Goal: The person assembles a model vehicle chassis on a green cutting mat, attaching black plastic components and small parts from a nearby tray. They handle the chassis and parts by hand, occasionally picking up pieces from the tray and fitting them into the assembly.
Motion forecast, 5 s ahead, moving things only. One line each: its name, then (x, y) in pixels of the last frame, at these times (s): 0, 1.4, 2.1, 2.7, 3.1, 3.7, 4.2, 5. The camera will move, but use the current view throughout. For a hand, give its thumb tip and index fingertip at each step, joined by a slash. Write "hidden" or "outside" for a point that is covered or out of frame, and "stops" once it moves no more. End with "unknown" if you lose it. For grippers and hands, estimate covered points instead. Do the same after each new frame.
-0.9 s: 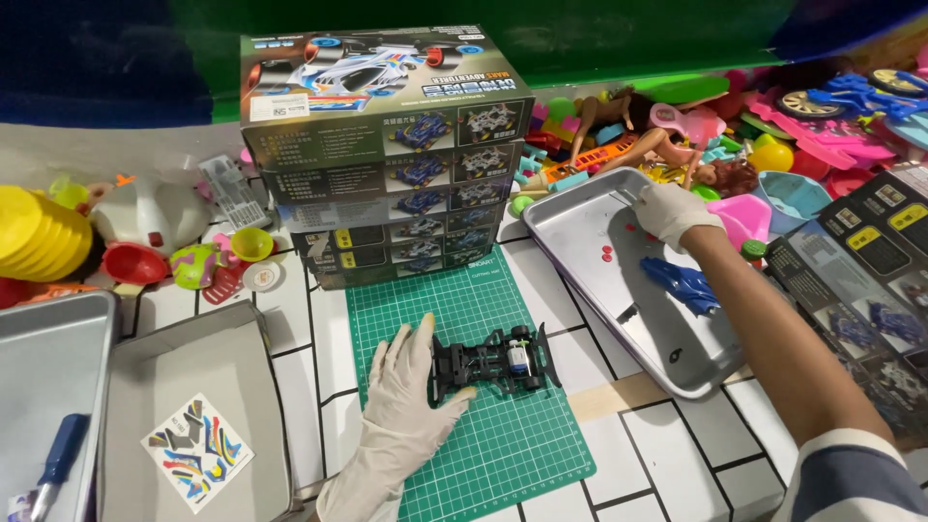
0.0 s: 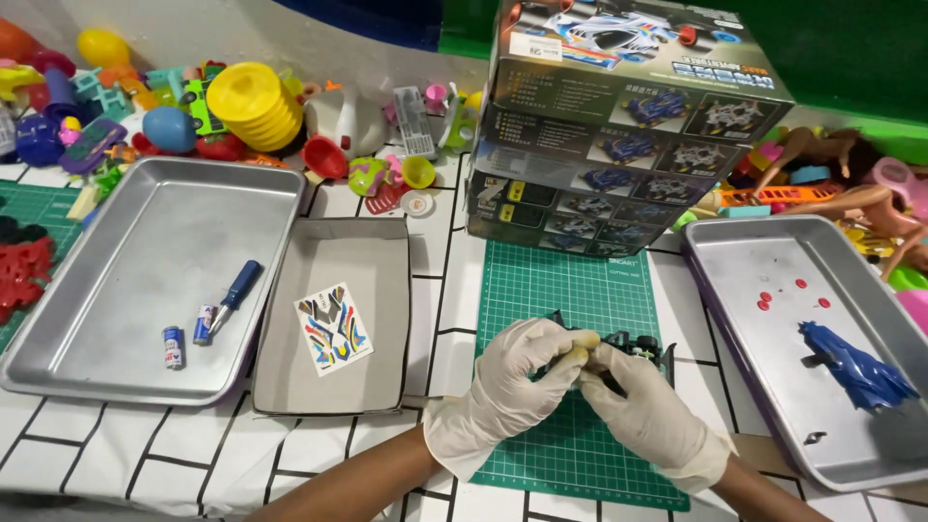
black model car chassis: (621, 349) (621, 349) (621, 349) (621, 349) (621, 349) (621, 349) (618, 357) (571, 361)
small black wheel: hidden (618, 351) (611, 353) (605, 355) (608, 358) (599, 366) (713, 314) (656, 334)
thin metal axle: hidden (598, 371) (592, 364) (589, 364) (590, 368) (585, 375) (689, 320) (625, 336)
left hand: (583, 349)/(592, 333) (585, 378)/(588, 371) (580, 371)/(573, 378) (571, 373)/(567, 383) (574, 377)/(565, 389) (581, 378)/(568, 390) (597, 374)/(559, 322) (552, 327)/(539, 296)
right hand: (587, 375)/(573, 374) (622, 370)/(626, 340) (613, 373)/(615, 344) (604, 382)/(616, 349) (606, 385)/(621, 358) (597, 390)/(616, 362) (702, 328)/(732, 291) (639, 339)/(641, 319)

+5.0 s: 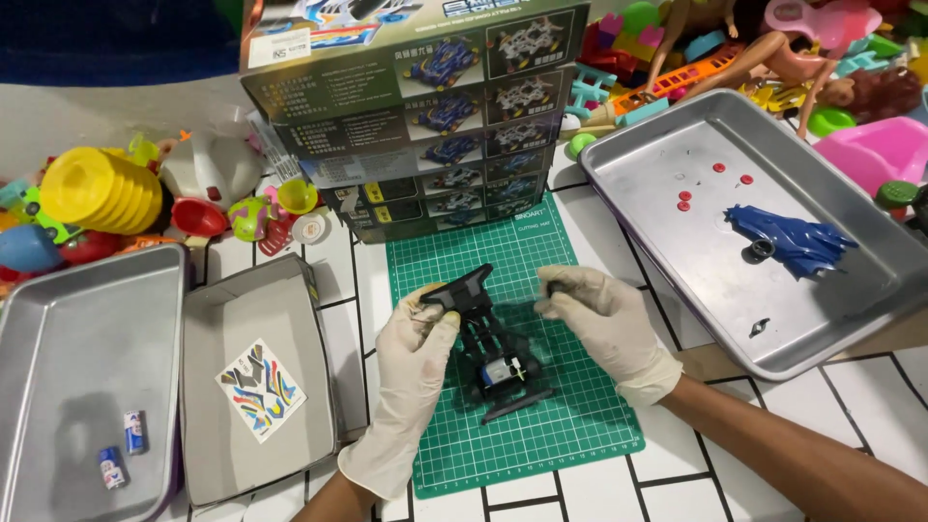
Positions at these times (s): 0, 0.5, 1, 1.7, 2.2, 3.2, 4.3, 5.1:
black model car chassis: (487, 342) (488, 342) (497, 349) (494, 346) (490, 343) (502, 349) (507, 345) (490, 305)
small black wheel: (555, 289) (559, 282) (560, 280) (563, 280) (560, 281) (548, 295) (522, 295) hidden
left hand: (457, 315)/(438, 287) (459, 317)/(444, 302) (468, 322)/(459, 303) (465, 323)/(454, 301) (459, 321)/(450, 301) (483, 339)/(470, 298) (489, 341)/(464, 301) (472, 361)/(459, 287)
right hand: (540, 300)/(538, 278) (559, 297)/(547, 265) (563, 292)/(551, 263) (564, 290)/(553, 261) (562, 294)/(553, 262) (551, 304)/(540, 273) (536, 322)/(531, 301) (522, 311)/(476, 262)

